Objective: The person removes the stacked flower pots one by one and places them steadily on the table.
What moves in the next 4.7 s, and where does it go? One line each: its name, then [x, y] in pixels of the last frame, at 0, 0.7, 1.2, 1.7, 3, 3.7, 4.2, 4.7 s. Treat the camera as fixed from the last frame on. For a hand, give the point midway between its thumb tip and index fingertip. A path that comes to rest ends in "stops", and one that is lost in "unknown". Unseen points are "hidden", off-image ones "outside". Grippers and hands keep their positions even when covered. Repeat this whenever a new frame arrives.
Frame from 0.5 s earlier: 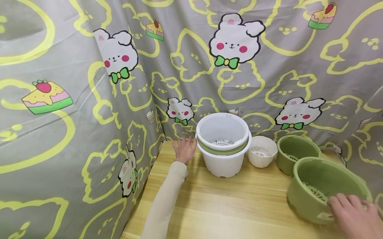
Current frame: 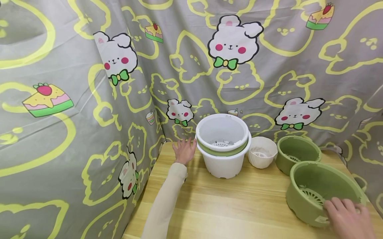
right hand: [333, 216] [305, 202] [264, 185] [233, 165] [225, 153] [229, 149] [228, 148] [229, 138]

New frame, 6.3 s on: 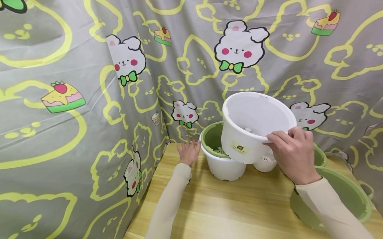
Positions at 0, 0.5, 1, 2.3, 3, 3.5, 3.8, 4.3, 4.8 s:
white flower pot with label: [256, 127] [270, 137] [285, 144] [274, 185] [270, 192] [269, 187] stops
right hand: [268, 137] [288, 148] [309, 166] [299, 207] [289, 220] [289, 212] [282, 213] [275, 190] [243, 167]

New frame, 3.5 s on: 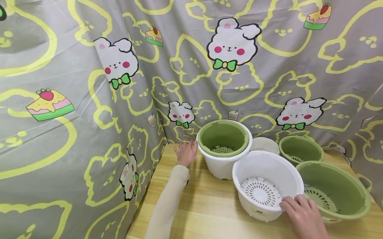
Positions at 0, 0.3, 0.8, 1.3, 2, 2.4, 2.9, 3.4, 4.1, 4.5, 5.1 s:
medium green flower pot: [223, 139] [223, 139] [223, 139] [223, 139] [223, 139] [223, 139] [224, 140] [223, 139] [222, 137] [224, 133] [224, 127]
right hand: [286, 210] [280, 211] [271, 189] [239, 166] [225, 162] [227, 162] [228, 162] [229, 159] [233, 148] [234, 140] [235, 133]

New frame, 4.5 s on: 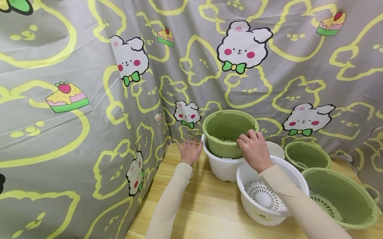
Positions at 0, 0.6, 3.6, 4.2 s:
medium green flower pot: [230, 135] [231, 129] [212, 167] [208, 176]
right hand: [241, 141] [243, 135] [239, 184] [233, 194]

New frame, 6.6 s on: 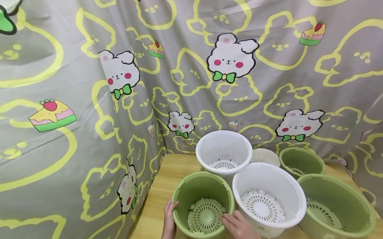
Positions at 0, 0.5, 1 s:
right hand: [218, 232] [222, 225] [225, 225]

